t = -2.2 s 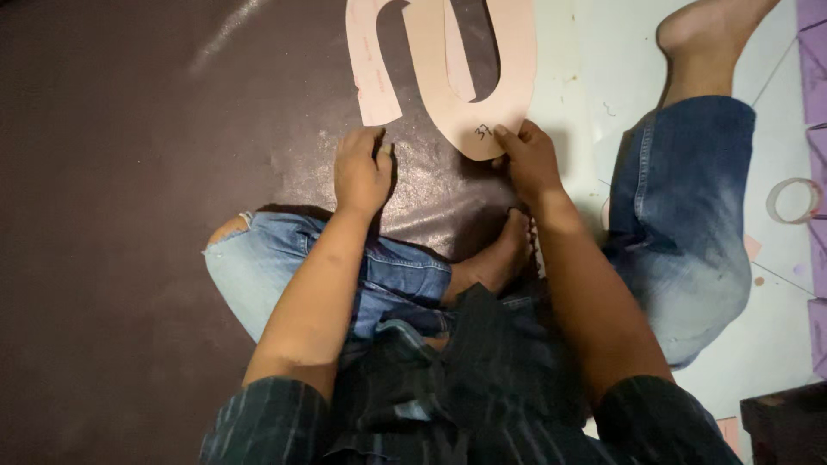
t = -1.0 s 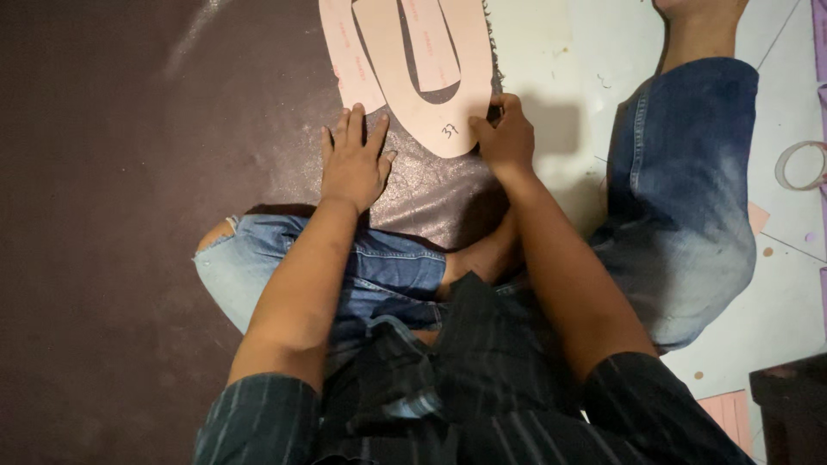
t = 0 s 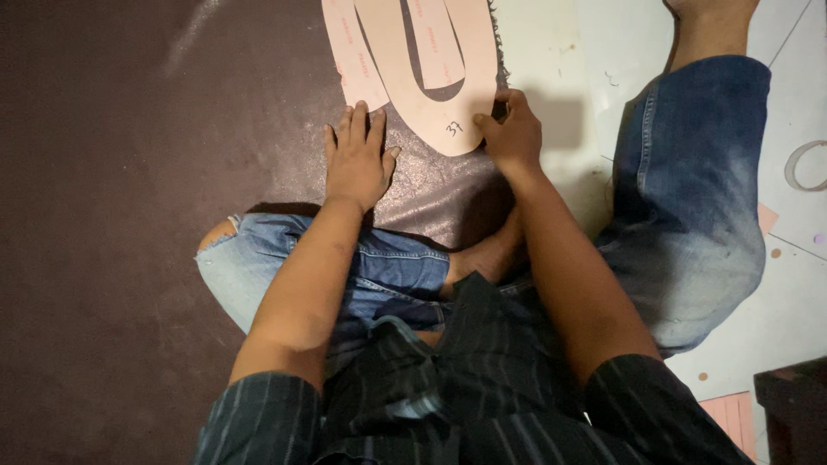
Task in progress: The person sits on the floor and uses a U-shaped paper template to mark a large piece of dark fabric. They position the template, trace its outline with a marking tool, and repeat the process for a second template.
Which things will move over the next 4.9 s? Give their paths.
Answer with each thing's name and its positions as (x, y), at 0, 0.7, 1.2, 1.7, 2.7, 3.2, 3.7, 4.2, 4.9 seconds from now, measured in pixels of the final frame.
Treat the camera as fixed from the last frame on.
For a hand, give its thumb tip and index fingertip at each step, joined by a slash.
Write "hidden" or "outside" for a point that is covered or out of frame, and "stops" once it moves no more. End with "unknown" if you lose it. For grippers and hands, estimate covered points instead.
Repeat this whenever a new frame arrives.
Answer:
U-shaped paper template marked 37: (446, 114) (446, 114) (447, 111) (448, 111) (449, 100) (449, 98) (453, 96) (453, 100) (456, 104)
U-shaped paper template with red print: (349, 43) (350, 46) (352, 45) (351, 45) (357, 37) (354, 27) (359, 24) (361, 33) (362, 36)
left hand: (396, 151)/(379, 110) (391, 150)/(373, 109) (393, 148)/(375, 108) (392, 150)/(393, 110) (361, 104)/(347, 82) (408, 126)/(399, 87) (421, 133)/(419, 96) (421, 134)/(419, 99) (413, 141)/(409, 94)
right hand: (476, 115)/(497, 97) (477, 113)/(499, 96) (479, 111)/(498, 95) (481, 112)/(499, 96) (463, 80)/(469, 61) (468, 75)/(471, 58) (497, 57)/(502, 44) stops

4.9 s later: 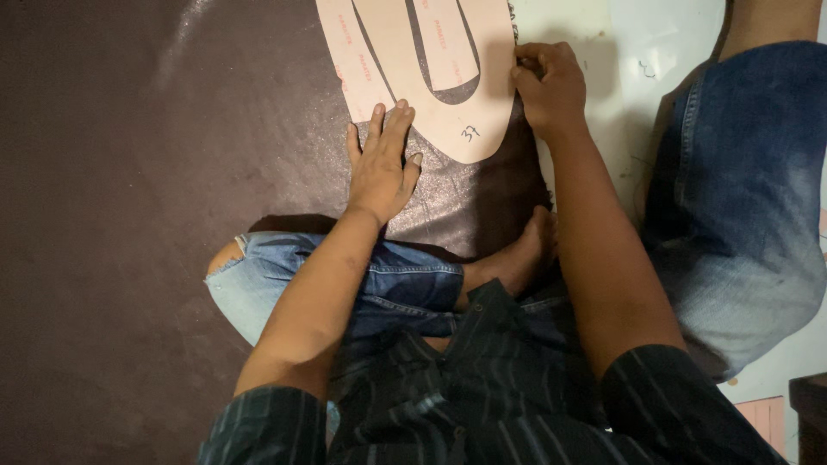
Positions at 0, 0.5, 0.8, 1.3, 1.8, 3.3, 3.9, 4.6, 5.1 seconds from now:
U-shaped paper template with red print: (348, 49) (345, 42) (344, 42) (336, 58) (333, 60) (328, 51) (330, 42) (327, 46) (331, 54)
left hand: (414, 162)/(407, 109) (414, 163)/(411, 114) (415, 162)/(411, 114) (382, 144)/(359, 104) (381, 152)/(367, 110) (395, 155)/(387, 111) (399, 153)/(396, 113) (396, 156)/(395, 117) (386, 150)/(388, 115)
right hand: (512, 66)/(516, 50) (511, 68)/(514, 50) (515, 69)/(515, 48) (502, 134)/(514, 81) (499, 148)/(511, 90) (495, 141)/(512, 81) (496, 125)/(509, 77) (498, 128)/(509, 72) (492, 133)/(510, 76)

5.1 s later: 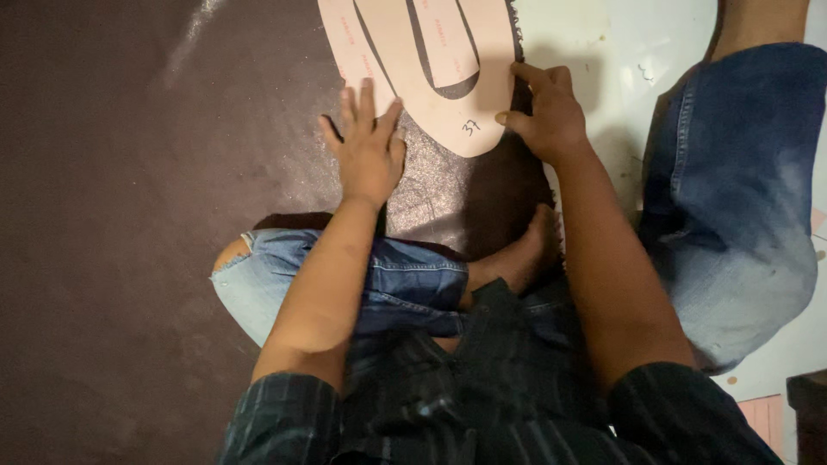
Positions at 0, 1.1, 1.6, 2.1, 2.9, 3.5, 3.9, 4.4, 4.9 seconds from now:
left hand: (399, 138)/(401, 104) (396, 134)/(400, 104) (375, 121)/(363, 92) (400, 132)/(394, 98) (406, 135)/(406, 102) stops
right hand: (500, 121)/(517, 67) (501, 121)/(517, 67) (502, 121)/(517, 66) (501, 118)/(518, 66) (506, 117)/(520, 67) (523, 108)/(518, 80) (515, 108)/(517, 80) (515, 108)/(516, 79) (512, 114)/(517, 80)

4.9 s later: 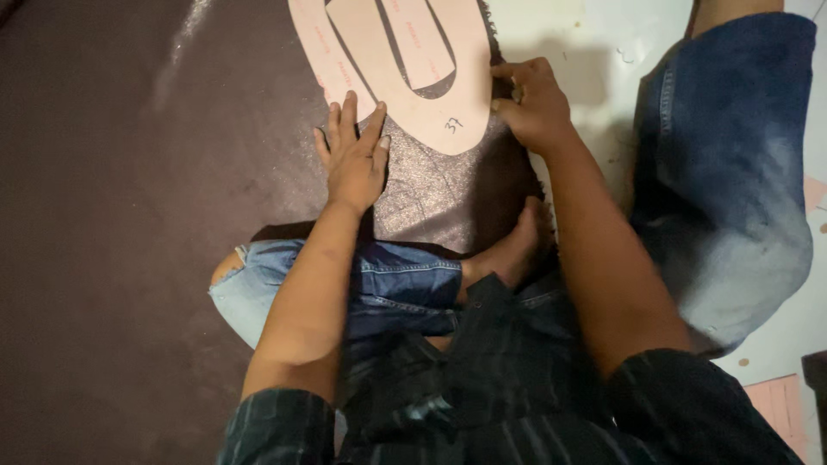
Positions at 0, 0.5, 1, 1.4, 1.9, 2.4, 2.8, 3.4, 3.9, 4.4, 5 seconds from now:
U-shaped paper template marked 37: (443, 111) (442, 112) (449, 112) (460, 110) (462, 111) (439, 114) (442, 114) (446, 116) (443, 110) stops
U-shaped paper template with red print: (323, 48) (323, 52) (331, 72) (342, 83) (327, 58) stops
thin gold marking pen: (516, 92) (515, 93) (514, 94) (513, 94) (512, 96) (499, 90) (489, 86) hidden hidden hidden hidden
left hand: (385, 141)/(384, 107) (385, 140)/(384, 113) (382, 138)/(380, 114) (389, 124)/(378, 97) (419, 140)/(403, 106) (415, 146)/(399, 103) (416, 143)/(404, 101) (439, 166)/(432, 137) (463, 171)/(448, 142) (469, 170)/(447, 144) (451, 152)/(445, 118)
right hand: (493, 106)/(496, 70) (493, 112)/(495, 73) (491, 114)/(498, 76) (492, 114)/(496, 76) (493, 113)/(498, 77) (458, 104)/(466, 71) (464, 104)/(490, 53) (458, 81)/(464, 75) (393, 133)/(398, 133) (384, 121)/(383, 117) (376, 110)/(380, 107)

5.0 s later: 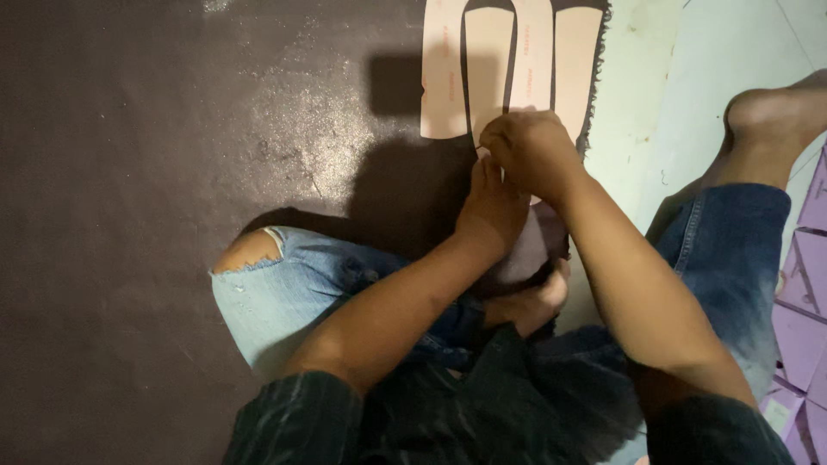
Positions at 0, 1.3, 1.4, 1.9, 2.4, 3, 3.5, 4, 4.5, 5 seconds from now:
thin gold marking pen: hidden hidden hidden (479, 15) (476, 10) (492, 1) (536, 1) outside (528, 34) (522, 123)
left hand: (517, 200)/(520, 167) (496, 149)/(488, 124) (506, 150)/(491, 113) (501, 166)/(496, 142) (507, 162)/(498, 129) (503, 160)/(498, 144) stops
right hand: (485, 139)/(486, 136) (480, 46)/(483, 39) (485, 76)/(485, 76) (481, 17)/(483, 13) (486, 8)/(483, 9) outside outside (537, 1)/outside (535, 48)/(524, 50) (522, 117)/(515, 120)

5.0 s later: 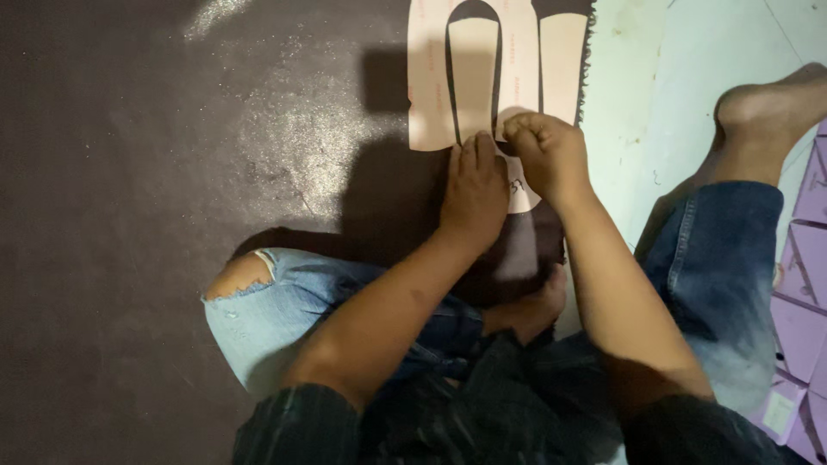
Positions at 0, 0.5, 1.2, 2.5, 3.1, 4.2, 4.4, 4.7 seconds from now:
thin gold marking pen: (513, 134) (519, 145) (555, 150) (571, 69) (568, 48) (601, 11) (604, 12) (606, 16)
left hand: (502, 172)/(493, 151) (500, 180)/(491, 163) (507, 184)/(502, 175) stops
right hand: (513, 129)/(506, 131) (521, 148)/(514, 147) (555, 149)/(550, 150) (569, 69)/(564, 68) (573, 45)/(567, 46) (602, 13)/(586, 15) (603, 11)/(593, 22) (619, 20)/(603, 20)

